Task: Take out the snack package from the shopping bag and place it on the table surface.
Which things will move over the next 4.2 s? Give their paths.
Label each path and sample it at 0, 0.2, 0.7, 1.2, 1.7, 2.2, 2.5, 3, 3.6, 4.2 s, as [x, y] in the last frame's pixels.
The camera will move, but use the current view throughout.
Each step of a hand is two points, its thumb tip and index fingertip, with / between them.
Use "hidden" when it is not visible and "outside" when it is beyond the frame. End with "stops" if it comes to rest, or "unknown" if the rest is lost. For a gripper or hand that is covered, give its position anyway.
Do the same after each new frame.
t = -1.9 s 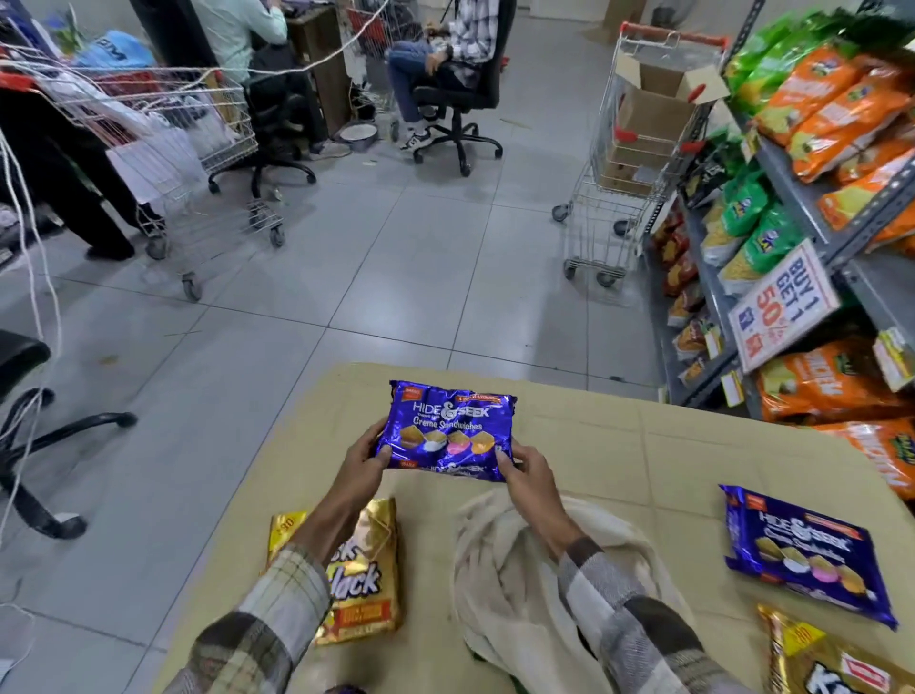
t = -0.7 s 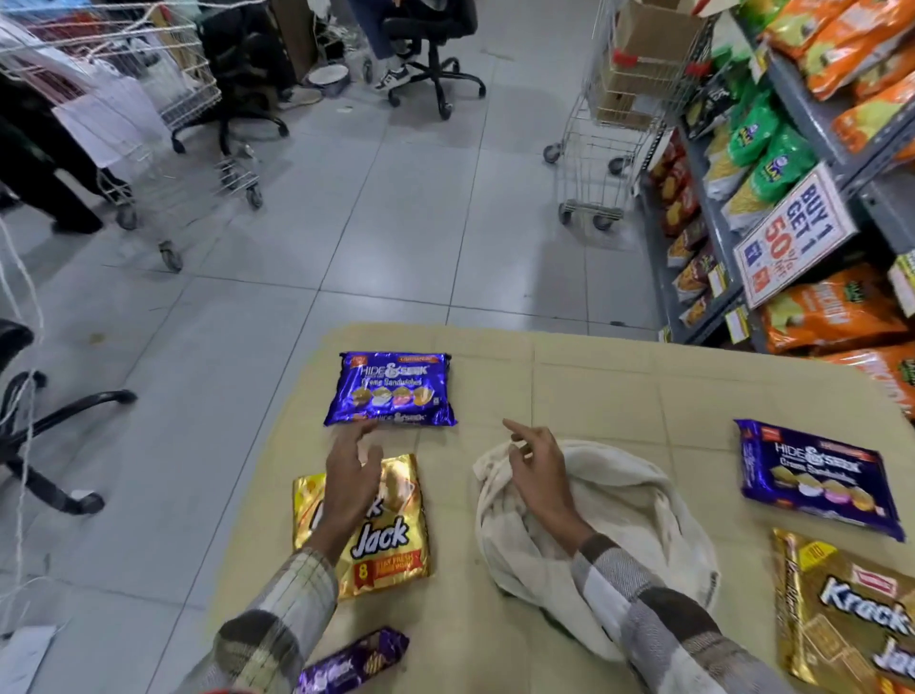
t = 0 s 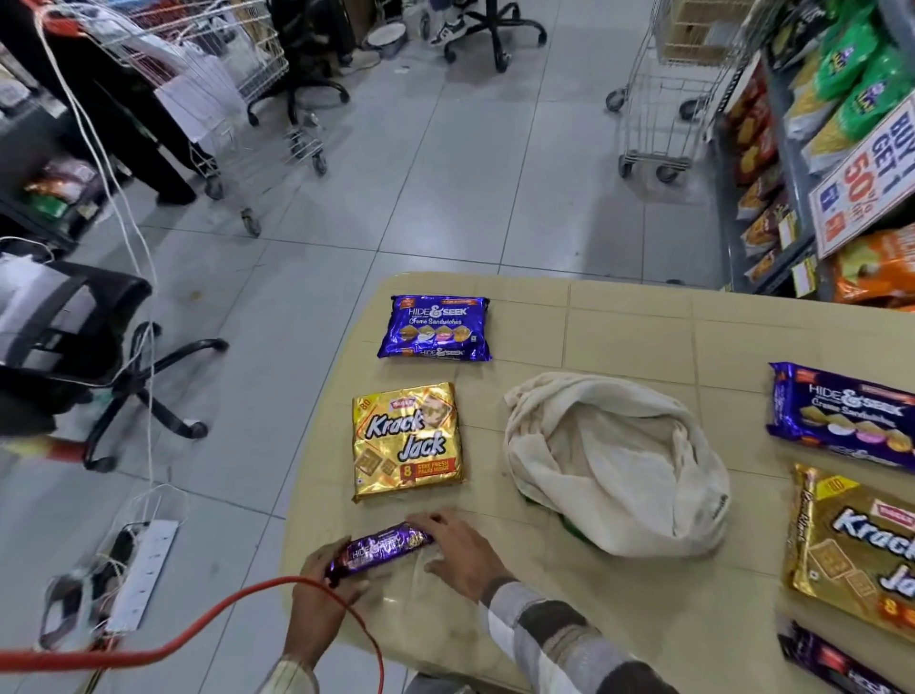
gold Krackjack biscuit pack: [407, 439] [407, 439] [407, 439] [407, 439] [407, 439] [407, 439] [407, 439] [407, 439] [406, 438] [440, 403]
slim purple Hide & Seek pack: [379, 548] [388, 544] [597, 522] [837, 642] outside outside outside stops
left hand: [362, 583]/[351, 547] [357, 587]/[354, 545] [549, 541]/[559, 498] [761, 636]/[785, 596] outside/[896, 662] outside/[874, 657] outside/[847, 626] [406, 500]/[424, 489] [353, 462]/[341, 455] [403, 438]/[396, 424]
right hand: [429, 565]/[410, 517] [448, 537]/[424, 508] [666, 559]/[653, 511] outside/[905, 650] outside outside outside [749, 562]/[745, 507] [429, 466]/[451, 420] [452, 445]/[473, 404]

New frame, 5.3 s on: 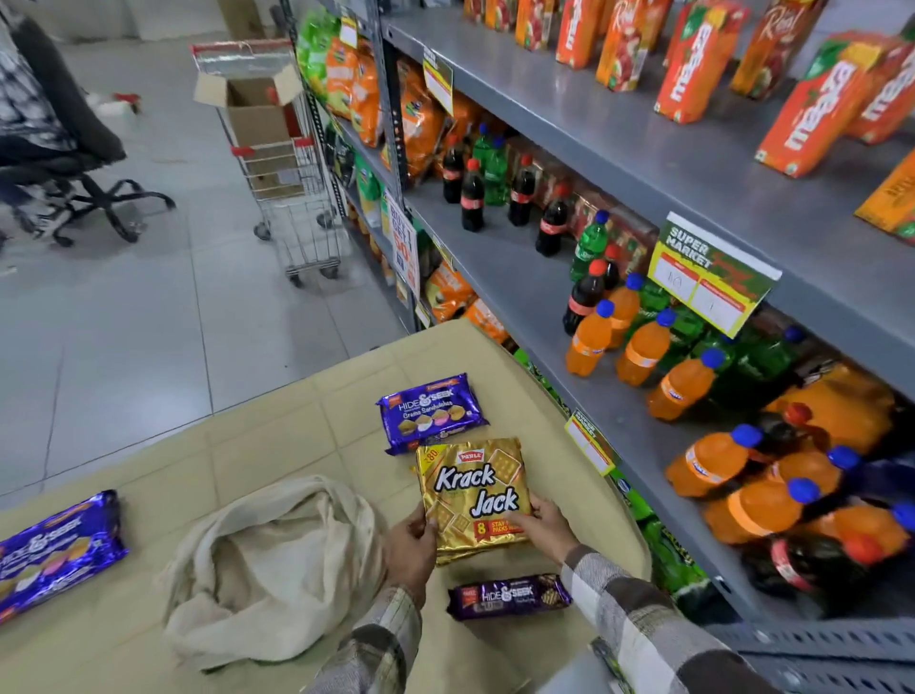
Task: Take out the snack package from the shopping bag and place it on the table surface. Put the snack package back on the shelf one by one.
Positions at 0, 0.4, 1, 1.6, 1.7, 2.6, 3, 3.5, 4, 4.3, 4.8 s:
blue Hide & Seek creme sandwich pack: [54, 555] [54, 555] [54, 555] [54, 554] [56, 555] [368, 398] [426, 405] stops
slim purple Hide & Seek pack: [509, 595] [509, 595] [509, 595] [509, 595] [509, 595] [509, 595] [509, 595] [509, 595] [508, 592] [507, 598] [640, 665]
left hand: [434, 521]/[435, 503] [415, 524]/[398, 510] [49, 581]/[32, 565] outside [3, 613]/outside [341, 437]/[340, 413] [404, 441]/[399, 420] [405, 548]/[404, 540] [459, 590]/[482, 597] [459, 594]/[472, 593] [575, 632]/[590, 627]
right hand: [502, 515]/[506, 496] [510, 502]/[527, 474] [197, 517]/[204, 473] [32, 586]/[59, 533] [29, 587]/[58, 535] [377, 416]/[396, 385] [437, 416]/[464, 384] [557, 508]/[559, 491] [556, 592]/[563, 577] [557, 601]/[567, 589] outside

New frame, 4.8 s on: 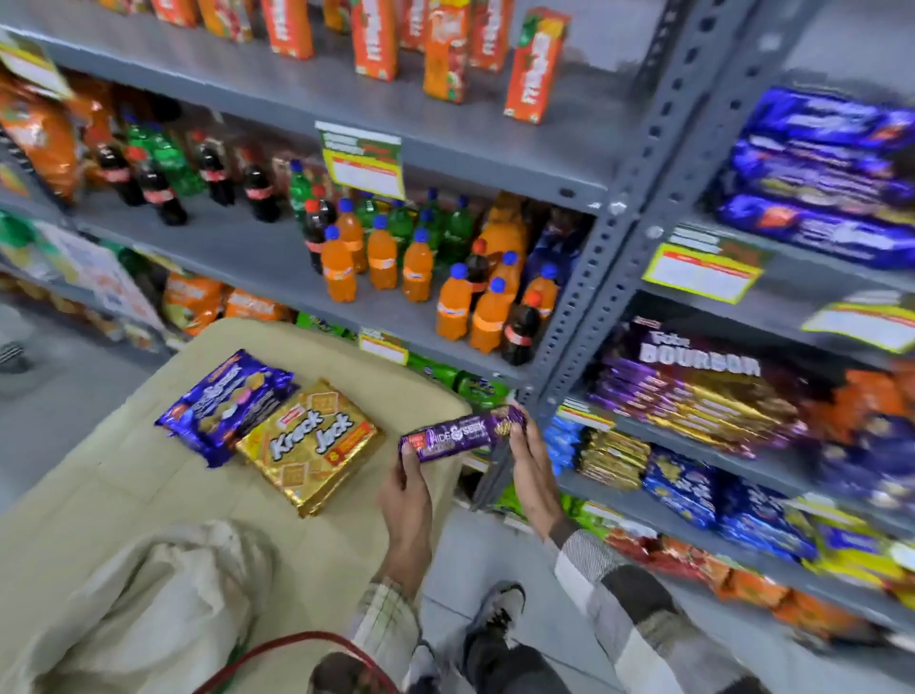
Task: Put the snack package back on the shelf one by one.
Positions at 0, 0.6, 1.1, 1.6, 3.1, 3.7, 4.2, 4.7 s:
slim purple Hide & Seek pack: [460, 434] outside outside outside outside outside stops
left hand: [414, 444]/[426, 439] [876, 487]/[848, 456] outside outside outside outside outside [472, 535]/[383, 520]
right hand: [521, 429]/[518, 406] outside outside outside outside outside outside [495, 498]/[485, 417]

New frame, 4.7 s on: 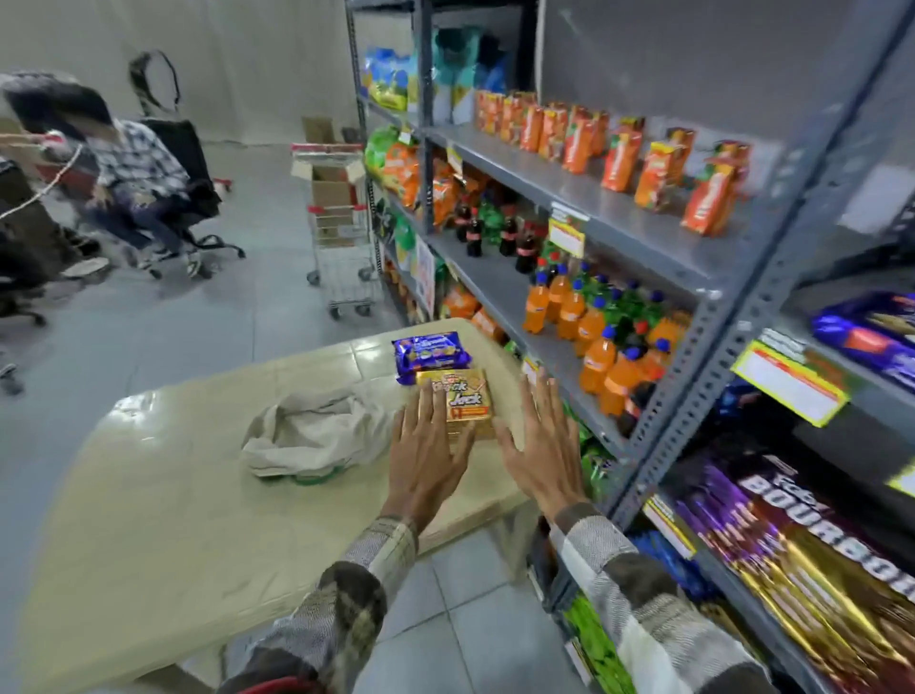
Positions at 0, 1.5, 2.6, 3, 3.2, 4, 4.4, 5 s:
gold Krackjack biscuit pack: [456, 396] [449, 388] [639, 278] outside outside outside outside outside
gold Krackjack biscuit pack: hidden hidden [574, 336] outside outside outside outside outside
left hand: [471, 424]/[436, 384] [415, 385]/[430, 390] [564, 251]/[592, 227] outside outside outside outside [507, 322]/[497, 298]
right hand: [498, 417]/[527, 375] [481, 376]/[477, 383] [723, 310]/[781, 282] outside outside outside unknown

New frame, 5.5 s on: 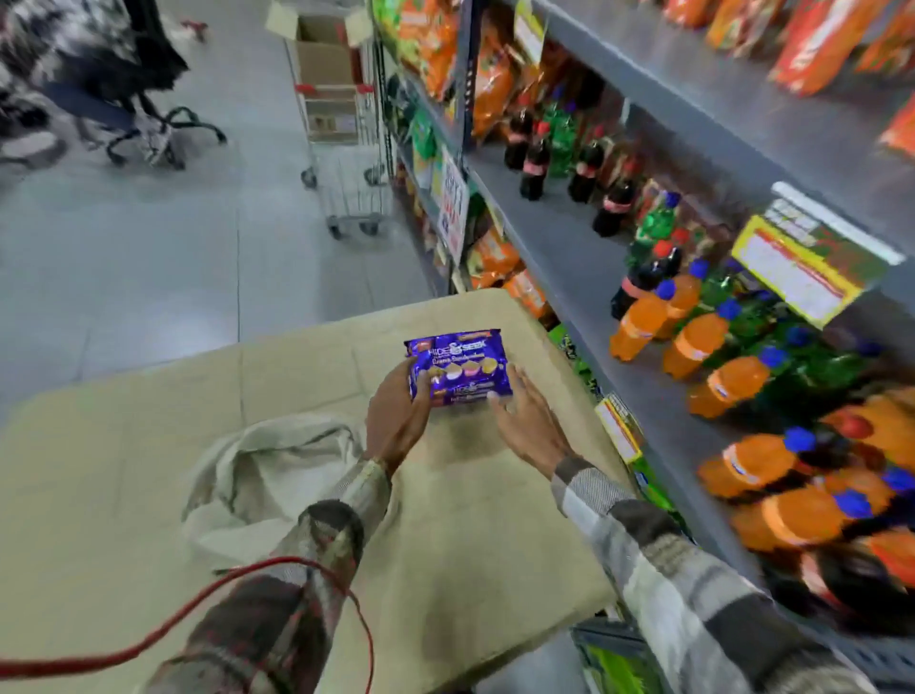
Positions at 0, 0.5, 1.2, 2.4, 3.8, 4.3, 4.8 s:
left hand: [422, 371]/[419, 360] [412, 367]/[429, 377] [420, 348]/[446, 353] unknown
right hand: [491, 389]/[510, 361] [488, 341]/[495, 341] [521, 361]/[525, 330] unknown

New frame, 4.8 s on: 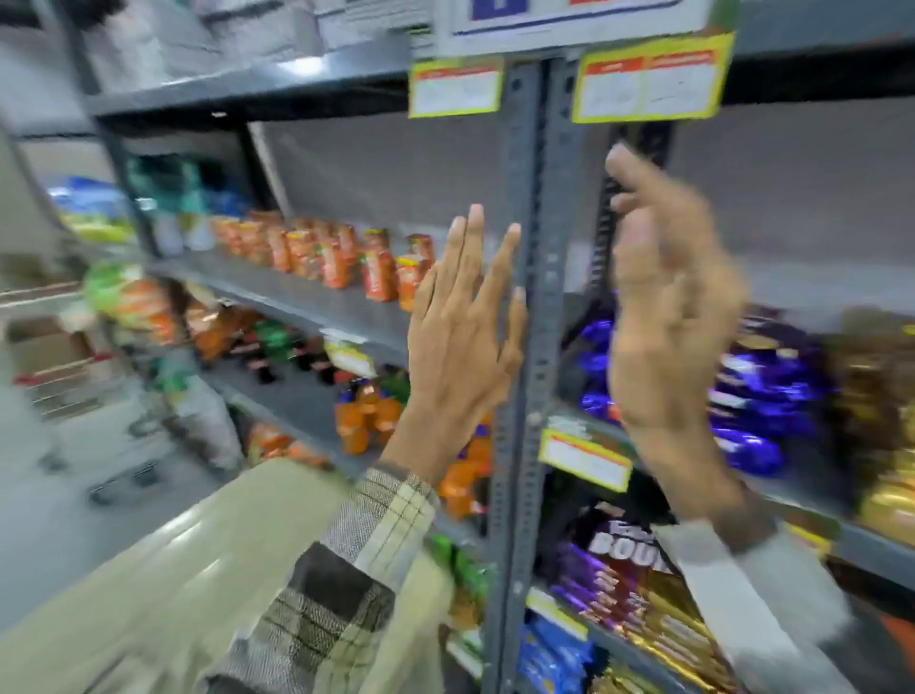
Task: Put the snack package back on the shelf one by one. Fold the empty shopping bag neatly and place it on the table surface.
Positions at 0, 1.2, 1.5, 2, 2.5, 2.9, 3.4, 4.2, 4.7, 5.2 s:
left hand: [480, 299]/[473, 241] outside outside outside outside outside outside outside outside outside
right hand: [583, 243]/[584, 185] [12, 648]/[34, 592] [109, 661]/[137, 625] [146, 676]/[190, 646] [164, 687]/[178, 683] [200, 650]/[191, 650] [181, 589]/[193, 577] [169, 612]/[163, 606] [220, 600]/[217, 596] [108, 459]/[114, 453]

